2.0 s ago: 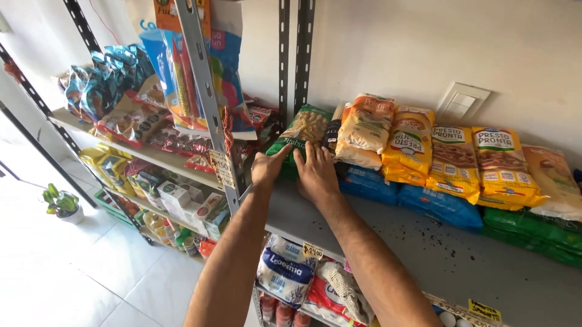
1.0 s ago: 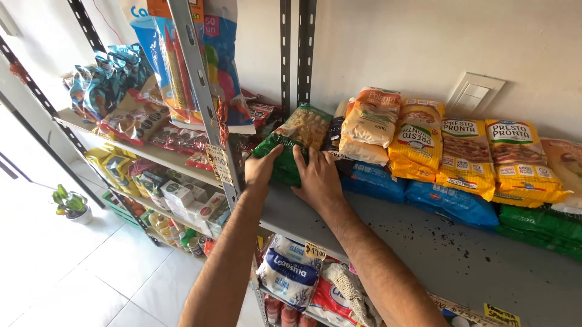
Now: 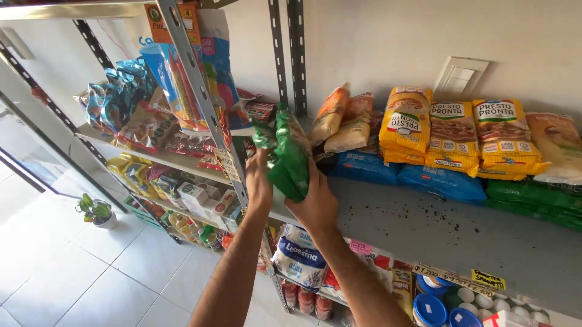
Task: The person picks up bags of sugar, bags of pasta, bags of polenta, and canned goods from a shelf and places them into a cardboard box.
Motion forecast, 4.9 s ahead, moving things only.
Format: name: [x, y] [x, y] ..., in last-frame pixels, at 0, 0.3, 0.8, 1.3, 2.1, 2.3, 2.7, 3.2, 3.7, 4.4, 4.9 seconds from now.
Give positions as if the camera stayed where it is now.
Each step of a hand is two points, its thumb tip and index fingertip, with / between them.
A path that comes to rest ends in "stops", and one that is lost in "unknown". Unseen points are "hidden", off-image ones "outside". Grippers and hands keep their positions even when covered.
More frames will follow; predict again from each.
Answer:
green bags of spiral pasta: [286, 154] [282, 159] [276, 173] [287, 197] [339, 197] [363, 203] [419, 230] outside outside outside outside
left hand: [262, 145]/[274, 145] [278, 152]/[253, 154] [279, 177]/[262, 161] [291, 213]/[262, 178] [330, 225]/[307, 195] [345, 242]/[309, 210] [387, 286]/[350, 239] outside/[427, 312] outside outside outside
right hand: [293, 197]/[311, 159] [291, 203]/[304, 165] [295, 191]/[307, 164] [305, 203]/[314, 184] [359, 222]/[377, 181] [397, 229]/[410, 189] [470, 307]/[503, 254] outside outside unknown

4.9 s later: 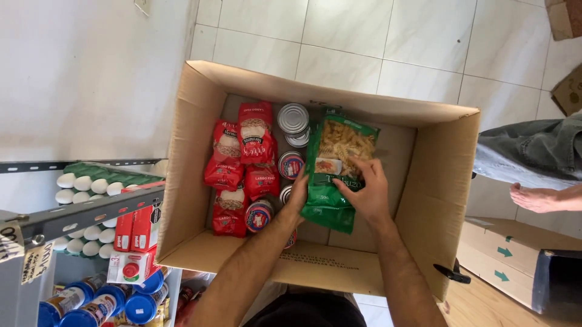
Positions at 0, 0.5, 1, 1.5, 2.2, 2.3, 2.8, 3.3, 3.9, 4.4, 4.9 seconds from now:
green bags of spiral pasta: [338, 168] [341, 163] [346, 160] [354, 164] [355, 156] stops
left hand: [324, 175]/[317, 156] [328, 189]/[309, 163] [330, 190]/[320, 163] [326, 190]/[321, 165] [299, 198]/[286, 170] [282, 205]/[267, 178] outside outside outside outside outside
right hand: [335, 181]/[352, 158] [354, 168]/[363, 155] [354, 153]/[369, 162] [356, 172]/[380, 165] [289, 179]/[300, 146] [271, 187]/[276, 153] outside outside outside outside outside

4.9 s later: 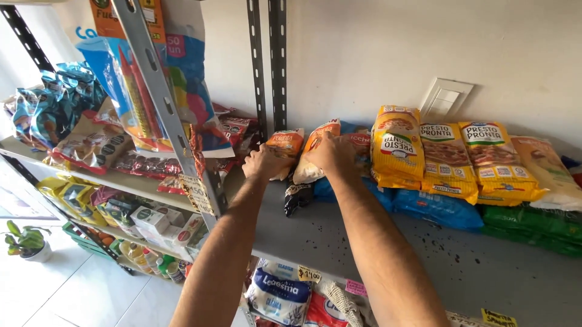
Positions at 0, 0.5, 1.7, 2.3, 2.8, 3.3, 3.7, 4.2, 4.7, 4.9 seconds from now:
orange Egran polenta bag: [283, 149] [276, 148] [492, 292] outside outside outside outside outside stops
orange Egran polenta bag: [316, 151] [313, 153] [506, 288] outside outside outside outside outside stops
left hand: [297, 161]/[264, 150] [280, 158]/[262, 145] outside/[463, 285] outside outside outside outside outside outside outside
right hand: [306, 152]/[326, 140] [313, 149]/[317, 136] outside outside unknown

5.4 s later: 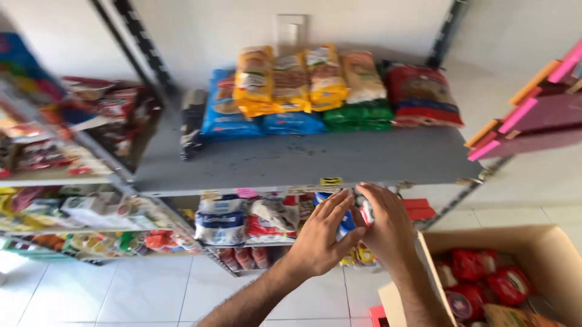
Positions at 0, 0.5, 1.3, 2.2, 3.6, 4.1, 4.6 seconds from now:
dark blue spaghetti packet: [192, 124] [192, 124] [189, 115] [168, 149] [484, 306] outside [504, 321]
left hand: [361, 230]/[352, 196] [227, 176]/[218, 162] [195, 126]/[187, 127] [168, 184]/[149, 165] [491, 321]/[490, 291] outside/[525, 313] outside
right hand: [355, 206]/[359, 188] [248, 181]/[251, 165] [191, 135]/[194, 127] [180, 182]/[178, 162] [505, 313]/[502, 301] outside outside/[549, 326]

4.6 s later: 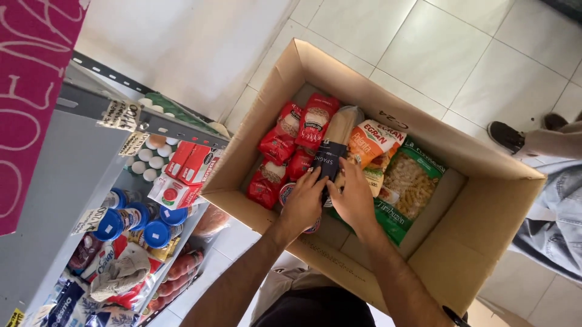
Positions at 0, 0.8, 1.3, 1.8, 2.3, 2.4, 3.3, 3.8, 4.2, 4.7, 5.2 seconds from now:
left hand: [318, 196]/[326, 177] [266, 240]/[254, 212] outside outside outside outside outside outside outside outside outside
right hand: [327, 180]/[340, 157] [266, 202]/[260, 177] outside outside outside outside outside outside outside outside outside/[128, 294]

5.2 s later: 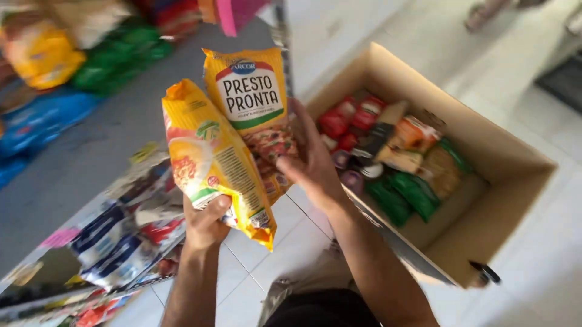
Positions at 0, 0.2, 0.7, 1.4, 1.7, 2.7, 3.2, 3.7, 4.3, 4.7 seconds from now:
yellow Presto Pronta bag: [216, 162] [304, 154] [397, 167] [391, 190] [384, 186] [399, 174] [399, 174] hidden hidden hidden
yellow Presto Pronta bag: [255, 114] [343, 137] [435, 181] [451, 194] [429, 175] [421, 146] [421, 146] hidden hidden hidden
left hand: [232, 198]/[220, 162] [312, 184]/[304, 145] [400, 181]/[384, 154] [377, 190]/[385, 176] [375, 190]/[377, 181] [408, 171]/[401, 153] [306, 190]/[296, 169] [121, 237]/[104, 213] outside outside
right hand: [276, 163]/[291, 98] [344, 156]/[336, 137] [422, 190]/[430, 182] [438, 199]/[454, 195] [424, 179]/[433, 177] [417, 132]/[428, 112] [274, 150]/[264, 122] [95, 182]/[71, 153] [18, 92]/[17, 48] outside/[21, 18]

